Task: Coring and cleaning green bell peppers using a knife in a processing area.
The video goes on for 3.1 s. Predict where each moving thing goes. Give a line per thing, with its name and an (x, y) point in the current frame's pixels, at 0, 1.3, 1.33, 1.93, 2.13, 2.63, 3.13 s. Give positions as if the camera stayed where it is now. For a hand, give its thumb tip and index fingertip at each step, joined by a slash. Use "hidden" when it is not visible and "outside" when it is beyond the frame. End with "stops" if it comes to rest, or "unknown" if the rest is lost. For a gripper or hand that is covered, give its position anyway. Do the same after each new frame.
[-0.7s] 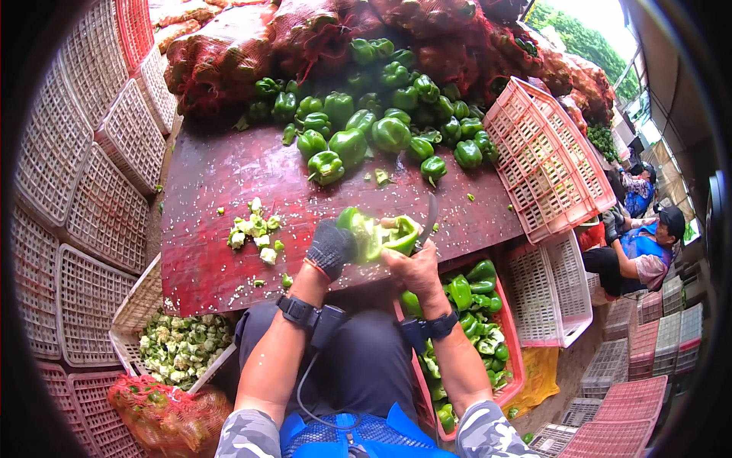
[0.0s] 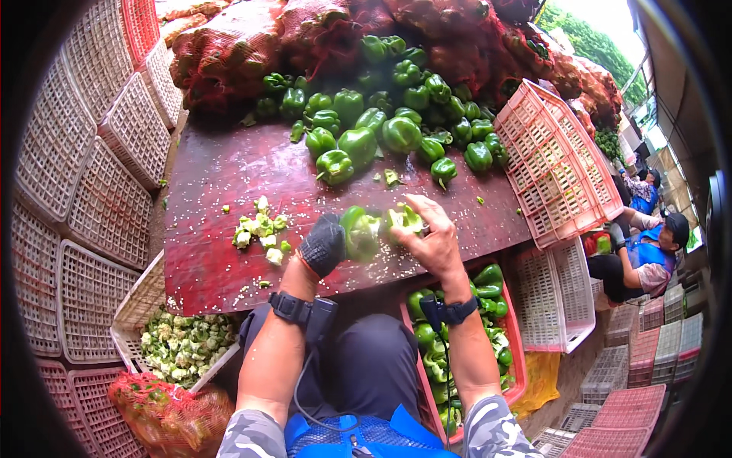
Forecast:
curved paring knife: hidden (384, 209) (387, 213) (384, 229) (387, 234) (396, 204) (398, 186)
left hand: (365, 248)/(368, 223) (361, 234)/(354, 230) (362, 234)/(354, 228) (362, 241)/(355, 232) (359, 247)/(352, 247) (358, 246)/(351, 246) (356, 235)/(360, 213)
right hand: (393, 234)/(408, 199) (364, 232)/(365, 218) (364, 232)/(365, 219) (366, 236)/(366, 219) (370, 239)/(370, 223) (369, 222)/(366, 218) (380, 203)/(396, 186)

